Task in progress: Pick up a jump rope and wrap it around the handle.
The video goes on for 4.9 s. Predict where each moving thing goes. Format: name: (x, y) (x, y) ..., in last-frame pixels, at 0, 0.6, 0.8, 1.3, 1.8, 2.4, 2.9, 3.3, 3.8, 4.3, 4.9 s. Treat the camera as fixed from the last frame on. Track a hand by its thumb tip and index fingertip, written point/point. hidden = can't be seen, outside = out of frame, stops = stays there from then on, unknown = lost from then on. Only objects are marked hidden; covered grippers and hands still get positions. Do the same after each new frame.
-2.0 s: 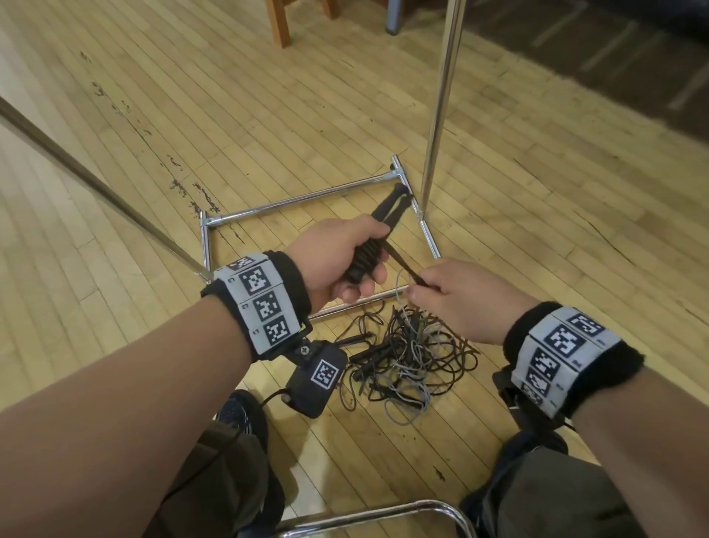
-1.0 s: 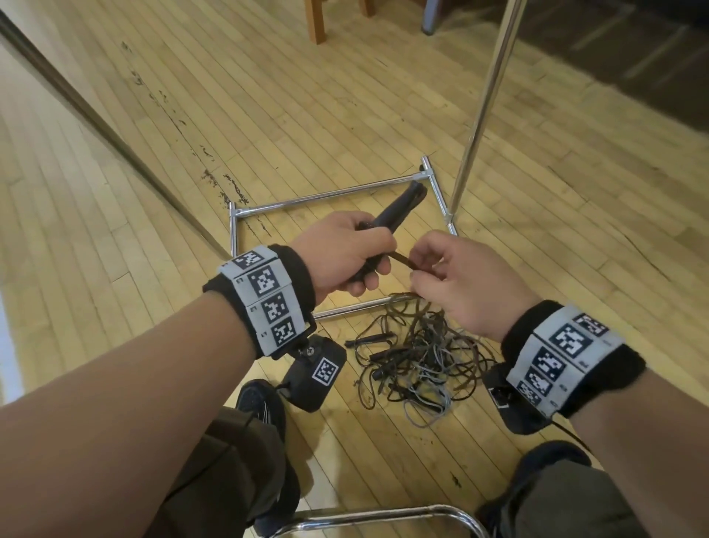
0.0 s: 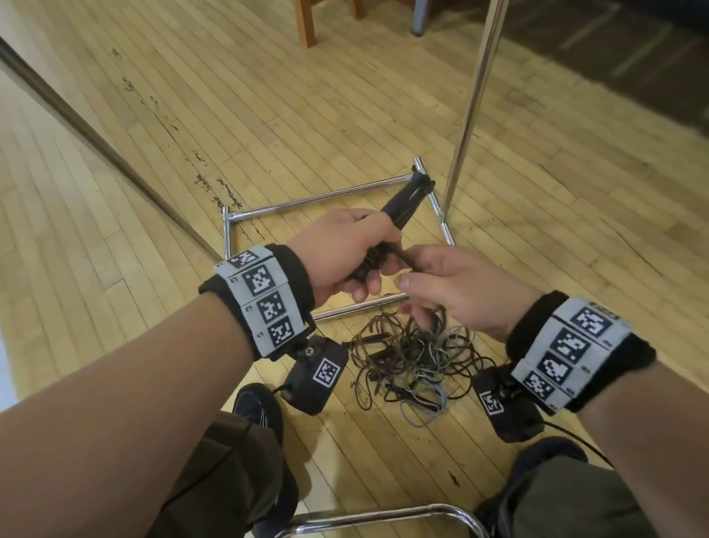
dark jump rope with black handles: (390, 227) (427, 346) (401, 291) (401, 228) (411, 243) (419, 297) (422, 245) (416, 249) (435, 254) (429, 251) (392, 220)
left hand: (395, 237)/(397, 249) (416, 369)/(413, 355) (395, 303)/(388, 310) (432, 251)/(412, 244) (428, 229)/(425, 254) (418, 317)/(420, 312) (450, 214)/(442, 253) (424, 231)/(430, 259) (438, 259)/(432, 275) (444, 257)/(430, 269) (399, 200)/(404, 226)
right hand: (397, 281)/(389, 286) (422, 303)/(441, 311) (416, 294)/(433, 309) (422, 290)/(430, 313) (421, 275)/(441, 303) (432, 285)/(454, 298) (451, 221)/(445, 285) (450, 248)/(429, 265) (464, 206)/(454, 271) (459, 211)/(441, 266) (430, 268)/(421, 306)

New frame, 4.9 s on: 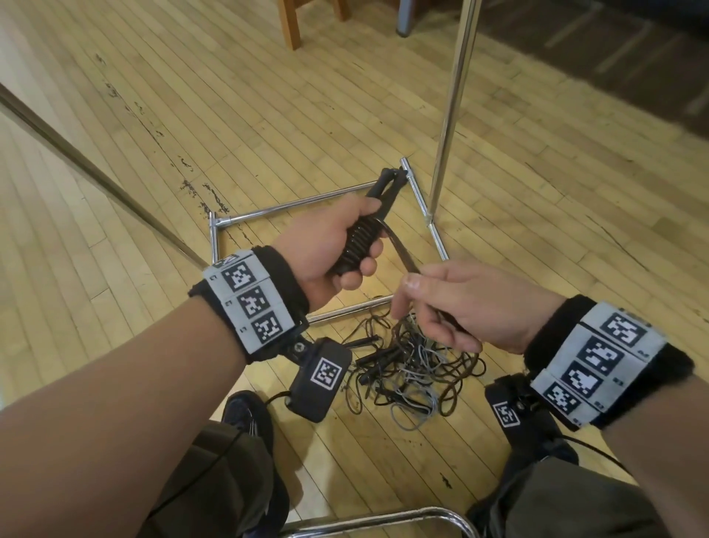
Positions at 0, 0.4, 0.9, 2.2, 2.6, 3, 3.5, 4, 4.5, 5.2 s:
dark jump rope with black handles: (367, 225) (433, 377) (376, 248) (400, 253) (389, 260) (379, 242) (432, 328) (394, 277) (376, 260) (385, 273)
left hand: (374, 205)/(380, 231) (434, 397)/(417, 385) (382, 259)/(380, 261) (404, 276)/(406, 267) (420, 224)/(412, 253) (395, 200)/(409, 240) (445, 348)/(423, 338) (396, 292)/(396, 293) (417, 230)/(400, 250) (417, 235)/(413, 254)
right hand: (406, 274)/(398, 312) (424, 338)/(427, 337) (411, 278)/(408, 300) (415, 269)/(425, 286) (413, 273)/(417, 306) (408, 281)/(418, 312) (434, 308)/(427, 314) (409, 288)/(399, 286) (428, 271)/(432, 304) (423, 288)/(435, 317)

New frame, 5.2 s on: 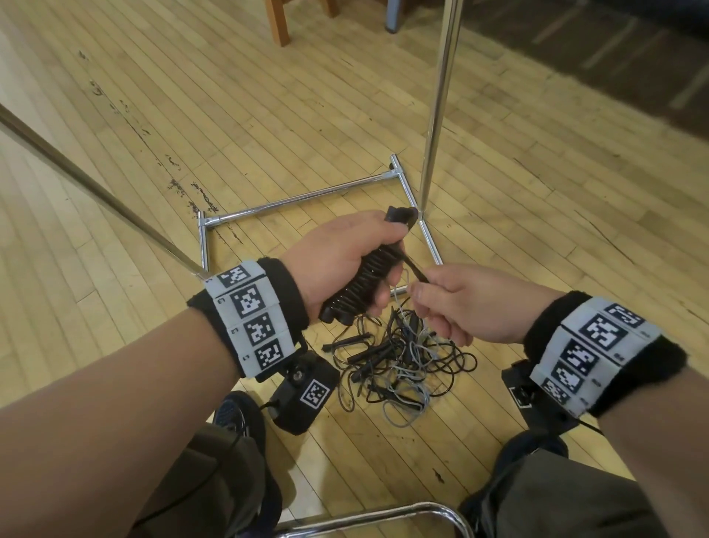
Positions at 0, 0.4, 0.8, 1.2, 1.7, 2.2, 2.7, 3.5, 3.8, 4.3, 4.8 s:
dark jump rope with black handles: (370, 270) (413, 315) (410, 344) (361, 269) (371, 289) (402, 330) (372, 289) (367, 284) (370, 286) (372, 287) (378, 295)
left hand: (400, 231)/(397, 251) (436, 337)/(424, 340) (412, 375)/(391, 373) (387, 276)/(385, 267) (418, 266)/(400, 286) (414, 357)/(389, 370) (409, 267)/(404, 269) (389, 227)/(393, 244) (395, 228)/(398, 248) (389, 228)/(396, 268) (395, 239)/(400, 285)
right hand: (408, 284)/(421, 313) (420, 320)/(421, 330) (404, 302)/(410, 309) (396, 263)/(397, 285) (413, 300)/(417, 322) (404, 303)/(392, 299) (415, 249)/(410, 252) (414, 271)/(408, 255) (412, 267)/(416, 275) (428, 235)/(414, 244) (426, 235)/(408, 238)

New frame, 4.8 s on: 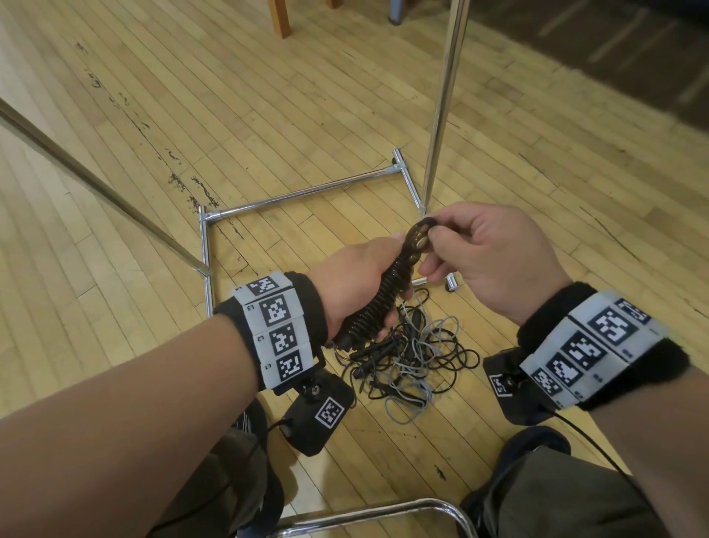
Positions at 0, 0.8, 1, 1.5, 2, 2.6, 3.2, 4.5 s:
left hand: (401, 235)/(405, 281) (393, 226)/(410, 265) (388, 198)/(417, 259) (402, 193)/(417, 272) (407, 192)/(420, 273) (420, 195)/(430, 272) (402, 203)/(414, 260) (415, 219)/(437, 266)
right hand: (433, 230)/(415, 234) (411, 235)/(392, 236) (412, 234)/(396, 232) (415, 239)/(397, 231) (411, 242)/(394, 231) (413, 242)/(402, 228) (427, 232)/(415, 217) (422, 232)/(410, 219)

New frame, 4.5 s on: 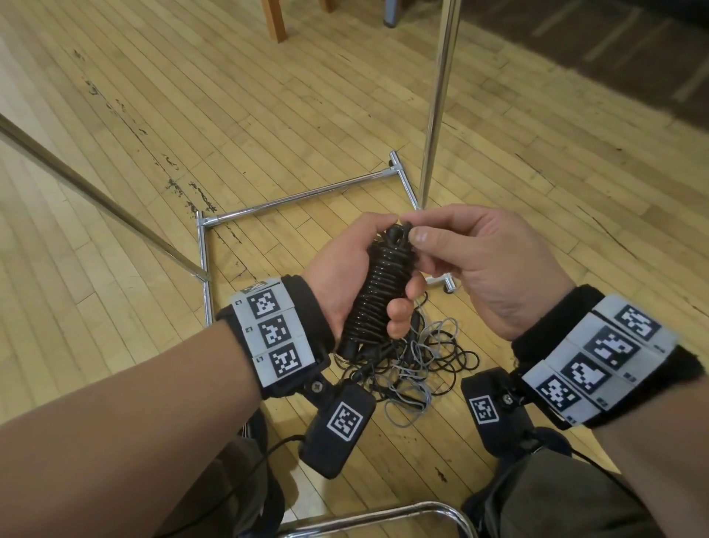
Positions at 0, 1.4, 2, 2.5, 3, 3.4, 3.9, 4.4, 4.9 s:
dark jump rope with black handles: (378, 292) (401, 267) (393, 264) (377, 279) (345, 290) (338, 296) (369, 285) (377, 275) (373, 258)
left hand: (408, 223)/(430, 270) (401, 214)/(406, 263) (395, 219)/(385, 235) (379, 223)/(386, 262) (379, 217)/(408, 270) (373, 223)/(386, 266) (377, 211)/(393, 256) (381, 220)/(387, 253) (383, 227)/(383, 236)
right hand: (415, 237)/(403, 224) (410, 237)/(404, 219) (400, 243)/(396, 224) (395, 242)/(389, 229) (387, 238)/(386, 222) (382, 245)/(374, 225) (391, 238)/(382, 214) (388, 241)/(394, 209) (387, 238)/(395, 215)

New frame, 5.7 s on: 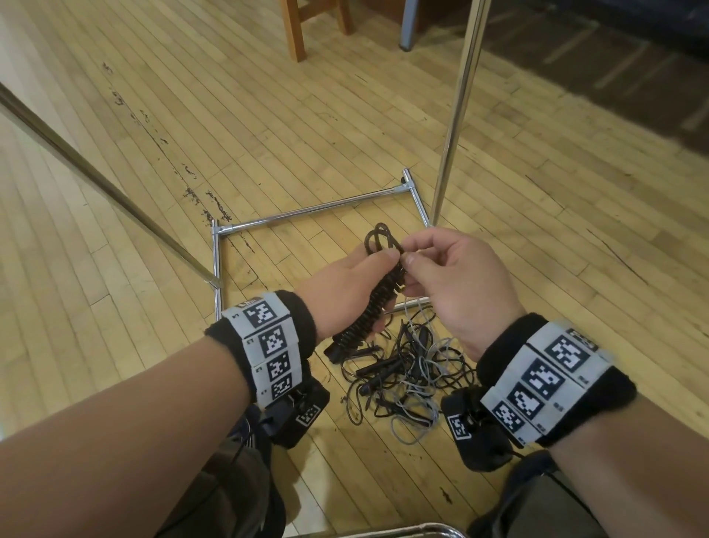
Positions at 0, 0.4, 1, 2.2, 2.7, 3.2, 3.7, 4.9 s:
dark jump rope with black handles: (378, 297) (386, 286) (399, 272) (394, 279) (382, 302) (375, 318) (373, 324) (401, 289)
left hand: (395, 252)/(393, 267) (399, 263)/(394, 276) (405, 262)/(401, 263) (400, 262)/(404, 268) (402, 261)/(418, 271) (409, 275)/(431, 312) (426, 285)/(437, 327) (415, 288)/(415, 270)
right hand: (406, 256)/(395, 253) (411, 257)/(403, 255) (413, 269)/(415, 259) (419, 272)/(415, 260) (423, 268)/(413, 248) (421, 271)/(420, 264) (421, 269)/(408, 273) (416, 261)/(415, 270)

